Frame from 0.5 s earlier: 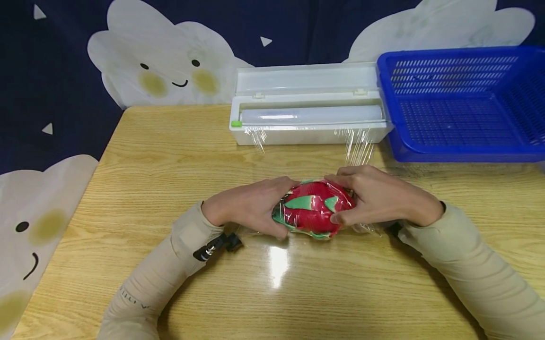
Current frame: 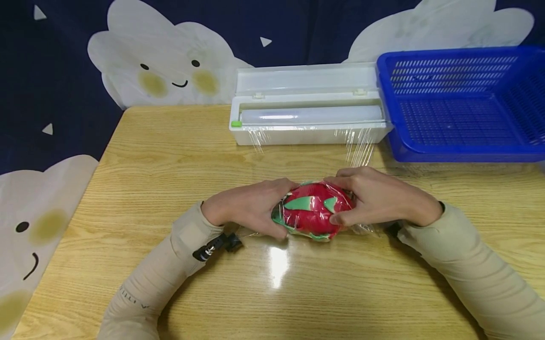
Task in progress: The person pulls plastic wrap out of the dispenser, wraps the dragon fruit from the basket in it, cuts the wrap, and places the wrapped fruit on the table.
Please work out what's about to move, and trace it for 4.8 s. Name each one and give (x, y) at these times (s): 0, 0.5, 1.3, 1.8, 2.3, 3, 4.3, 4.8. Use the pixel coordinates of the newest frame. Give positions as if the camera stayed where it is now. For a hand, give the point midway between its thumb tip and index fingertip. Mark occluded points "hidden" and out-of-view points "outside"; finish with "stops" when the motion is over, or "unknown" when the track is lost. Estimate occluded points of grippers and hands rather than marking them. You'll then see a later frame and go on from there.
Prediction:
left hand: (297, 213) (299, 213) (297, 211) (293, 204) (276, 206) (266, 199) (267, 198) (269, 195)

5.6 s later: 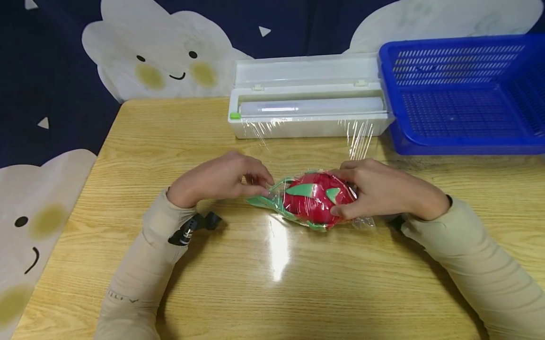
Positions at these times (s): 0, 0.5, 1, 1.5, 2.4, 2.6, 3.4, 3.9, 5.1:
left hand: (271, 194) (269, 201) (265, 202) stops
right hand: (332, 193) (330, 193) (329, 186) (332, 191) (363, 208) (364, 209) (366, 197) (359, 202) (358, 188)

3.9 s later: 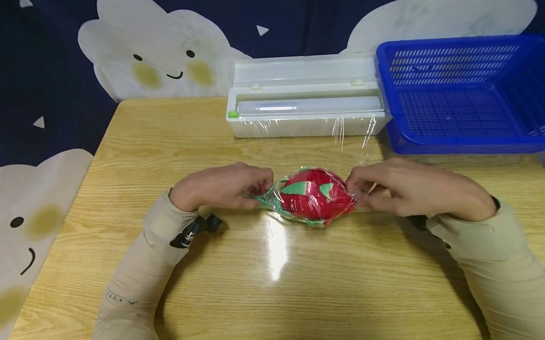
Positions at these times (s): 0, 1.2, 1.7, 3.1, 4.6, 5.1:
left hand: (262, 200) (263, 198) (263, 198) (265, 196) (244, 112) (246, 118)
right hand: (357, 200) (356, 186) (358, 191) (345, 185) (342, 190) (341, 189)

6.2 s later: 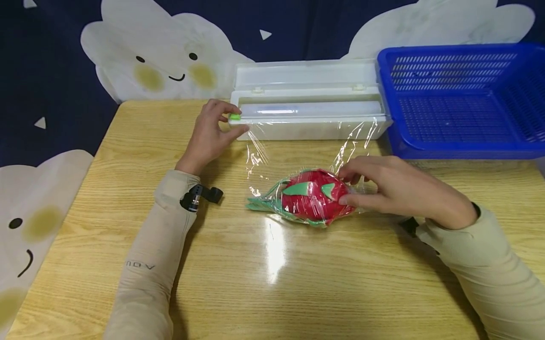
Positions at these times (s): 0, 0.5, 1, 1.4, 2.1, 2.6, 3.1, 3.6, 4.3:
right hand: (343, 191) (343, 193) (344, 193) (344, 193) (348, 177) (324, 150) (294, 129) (267, 118) (235, 116)

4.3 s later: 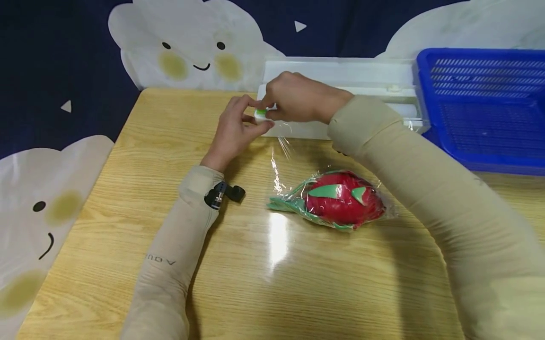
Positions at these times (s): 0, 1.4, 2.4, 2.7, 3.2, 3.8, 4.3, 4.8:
small green slide cutter: (261, 112) (266, 113) (268, 111) (269, 112) (275, 112) (280, 112) (284, 112) (287, 112)
right hand: (265, 111) (268, 111) (270, 111) (273, 112) (278, 113) (283, 113) (287, 113) (289, 113)

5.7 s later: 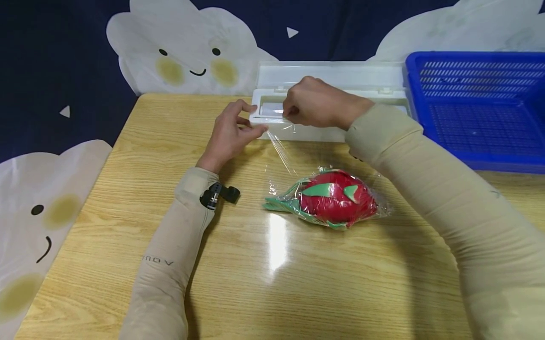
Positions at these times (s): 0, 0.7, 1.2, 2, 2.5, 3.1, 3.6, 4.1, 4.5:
small green slide cutter: (288, 116) (295, 116) (303, 116) (314, 116) (321, 116) (327, 116) (330, 116) (338, 117) (353, 117)
right hand: (291, 117) (299, 117) (306, 118) (318, 119) (326, 119) (330, 120) (334, 119) (341, 120) (356, 120)

